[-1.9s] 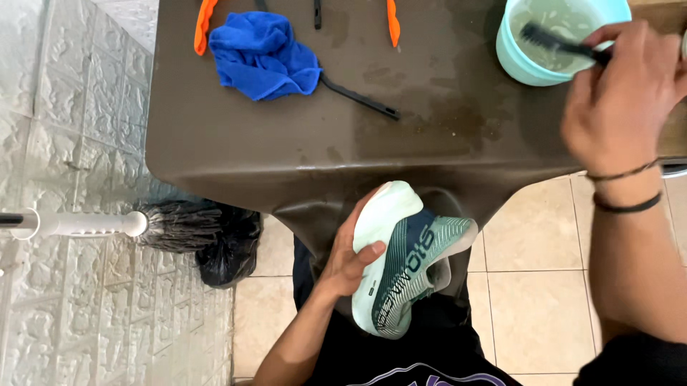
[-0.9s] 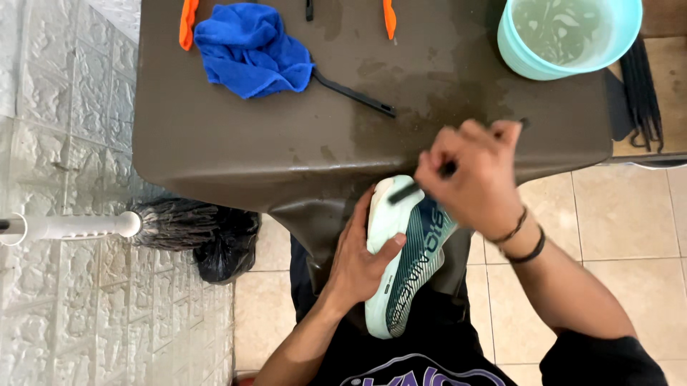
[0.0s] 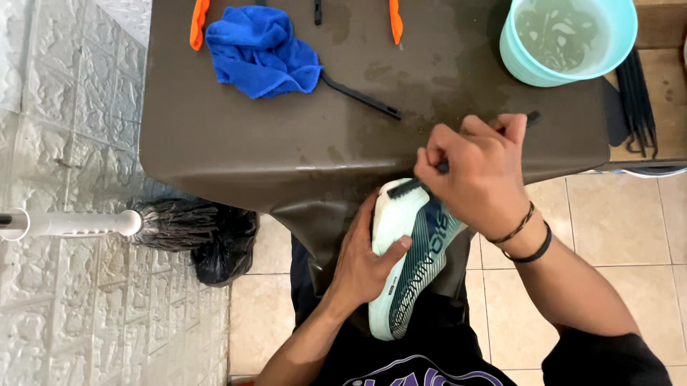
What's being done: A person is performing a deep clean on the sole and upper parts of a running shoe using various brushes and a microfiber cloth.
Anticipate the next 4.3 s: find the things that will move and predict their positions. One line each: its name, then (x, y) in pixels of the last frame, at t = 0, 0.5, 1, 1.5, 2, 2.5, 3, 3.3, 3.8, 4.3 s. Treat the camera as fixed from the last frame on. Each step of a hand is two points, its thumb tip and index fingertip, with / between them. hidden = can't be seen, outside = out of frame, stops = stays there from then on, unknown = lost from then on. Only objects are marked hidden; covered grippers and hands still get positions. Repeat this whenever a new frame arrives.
mint green running shoe: (408, 257) (402, 258) (404, 255) (410, 259) (410, 260) (409, 263) (408, 262) (400, 256) (394, 253) (404, 259)
black cleaning brush: (445, 166) (561, 70) (611, 42) (460, 168) (458, 153) (456, 174) (460, 172) (555, 102) (609, 43) (464, 168)
left hand: (411, 237)/(377, 190) (395, 237)/(374, 190) (390, 237)/(373, 189) (399, 241)/(384, 193) (402, 246)/(385, 193) (402, 245)/(387, 192) (400, 242)/(383, 195) (383, 237)/(376, 186) (370, 244)/(376, 189) (392, 246)/(378, 190)
right hand: (419, 152)/(443, 166) (554, 88)/(546, 73) (629, 53)/(614, 34) (424, 159)/(452, 171) (422, 149)/(453, 159) (420, 173)/(452, 177) (422, 159)/(452, 178) (519, 75)/(547, 102) (622, 62)/(607, 36) (431, 162)/(459, 173)

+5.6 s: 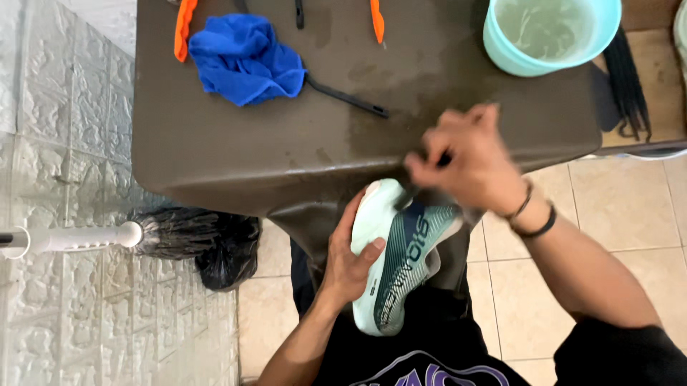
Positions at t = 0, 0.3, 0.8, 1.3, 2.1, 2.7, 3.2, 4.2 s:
mint green running shoe: (395, 255) (396, 258) (395, 259) (395, 258) (382, 264) (377, 261) (370, 260) (379, 261)
black cleaning brush: (442, 161) (437, 167) (420, 186) (441, 169) (447, 156) (386, 72) outside (406, 172)
blue microfiber cloth: (246, 60) (246, 60) (246, 60) (246, 60) (246, 60) (246, 60) (228, 42) (394, 192)
left hand: (381, 241)/(367, 190) (385, 242)/(370, 192) (383, 240)/(369, 190) (382, 238)/(365, 190) (362, 250)/(357, 196) (357, 247)/(347, 194) (352, 239)/(340, 193) (369, 244)/(354, 197)
right hand: (408, 164)/(438, 168) (398, 167)/(432, 172) (385, 188)/(422, 187) (407, 166)/(441, 169) (420, 150)/(454, 153) (354, 98)/(373, 83) (225, 12)/(252, 16) (406, 184)/(409, 167)

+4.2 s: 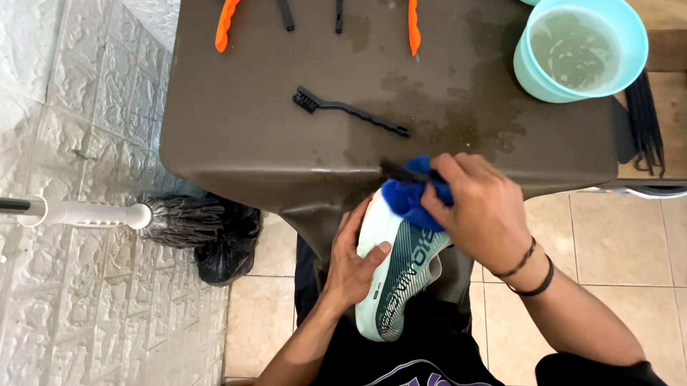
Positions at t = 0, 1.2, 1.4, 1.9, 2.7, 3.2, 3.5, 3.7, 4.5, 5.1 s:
mint green running shoe: (395, 263) (386, 270) (378, 271) (395, 269) (403, 266) (376, 241) (370, 232) (369, 235) (361, 242) (362, 248)
black cleaning brush: (432, 178) (272, 4) (334, 69) (431, 189) (484, 183) (605, 57) (573, 139) (494, 196) (437, 212) (444, 186)
blue microfiber cloth: (414, 197) (267, 83) stops
left hand: (388, 245)/(373, 199) (352, 248)/(367, 204) (338, 245)/(363, 213) (366, 230)/(384, 208) (388, 267)/(365, 229) (346, 231)/(342, 201) (352, 217)/(356, 199) (358, 220)/(364, 202) (359, 225)/(364, 209) (355, 233)/(360, 217)
right hand: (429, 190)/(434, 174) (273, 14)/outside (356, 85)/(347, 76) (424, 226)/(426, 208) (493, 204)/(467, 204) (613, 65)/(598, 46) (543, 139)/(547, 137) (460, 185)/(491, 199) (412, 211)/(435, 221) (416, 184)/(447, 188)

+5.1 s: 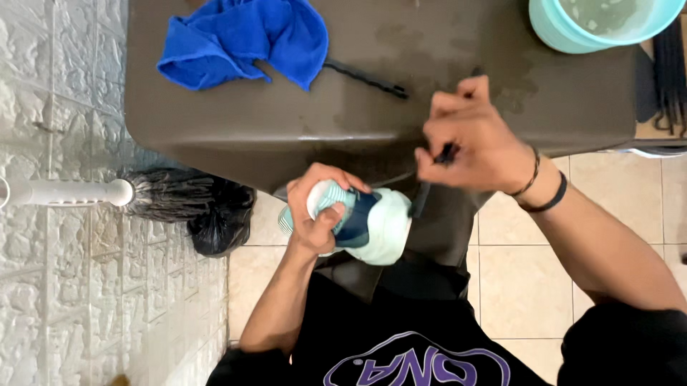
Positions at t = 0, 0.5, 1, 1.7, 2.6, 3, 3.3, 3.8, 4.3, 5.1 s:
mint green running shoe: (354, 223) (352, 221) (349, 219) (350, 214) (346, 219) (341, 218) (330, 219) (311, 219) (315, 225) (301, 233)
black cleaning brush: (445, 153) (440, 169) (423, 199) (437, 160) (450, 34) (423, 53) stops
blue microfiber cloth: (247, 41) (247, 41) (247, 41) (247, 41) (247, 41) (247, 41) (224, 45) (421, 181) (367, 216) (411, 194)
left hand: (346, 208)/(352, 189) (341, 205)/(347, 186) (342, 203)/(346, 188) (337, 203)/(341, 184) (335, 204)/(333, 171) (326, 204)/(323, 171) (315, 205)/(313, 172) (301, 201)/(301, 179) (297, 216)/(282, 179) (263, 221)/(252, 177)
right hand: (413, 151)/(447, 154) (405, 174)/(430, 171) (391, 205)/(421, 203) (410, 161)/(437, 163) (470, 50)/(445, 27) (299, 51)/outside (255, 48)/(246, 42) (546, 176)/(541, 123) (381, 209)/(366, 175) (370, 209)/(353, 194)

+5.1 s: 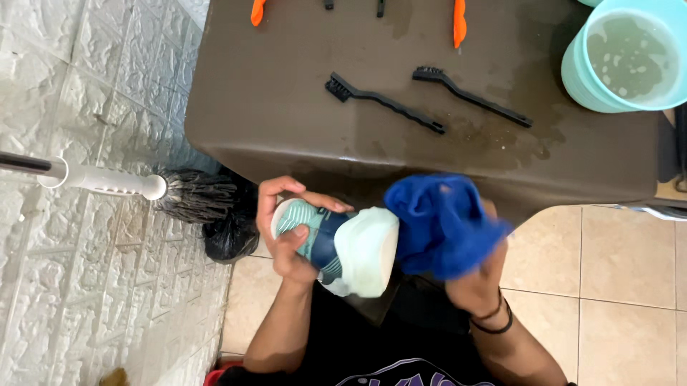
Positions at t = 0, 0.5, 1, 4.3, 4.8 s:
mint green running shoe: (337, 247) (317, 235) (359, 246) (370, 216) (393, 223)
black cleaning brush: (472, 98) (472, 98) hidden (659, 82) hidden
blue microfiber cloth: (442, 223) (373, 201) (302, 61) stops
left hand: (305, 230)/(297, 189) (297, 222)/(290, 188) (336, 232)/(332, 203) (364, 193)/(362, 216) (399, 201)/(382, 231)
right hand: (407, 232)/(391, 216) (400, 139)/(374, 120) unknown

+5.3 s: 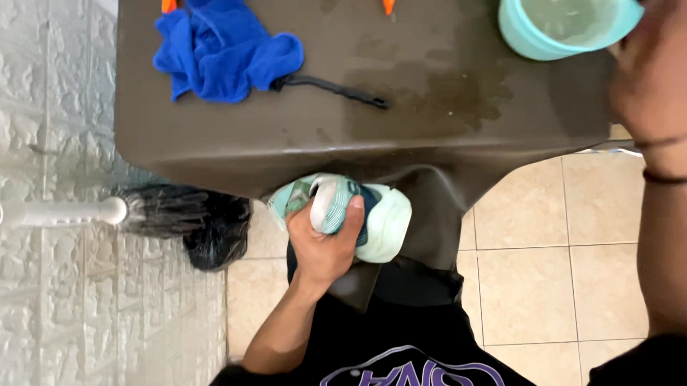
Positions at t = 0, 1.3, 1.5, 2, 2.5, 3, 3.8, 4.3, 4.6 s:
mint green running shoe: (348, 214) (348, 215) (347, 217) (350, 229) (354, 234) (345, 228) (351, 232) (348, 225) (352, 223)
black cleaning brush: hidden (435, 201) (432, 212) (437, 200) (420, 200) (435, 201) (468, 207) (467, 196) (454, 202)
left hand: (356, 198)/(337, 232) (377, 227)/(352, 253) (373, 240)/(364, 253) (366, 264)/(361, 264) (368, 275)/(361, 276) (355, 254)/(353, 260) (338, 253)/(331, 252) (344, 228)/(333, 225) (343, 237)/(331, 228)

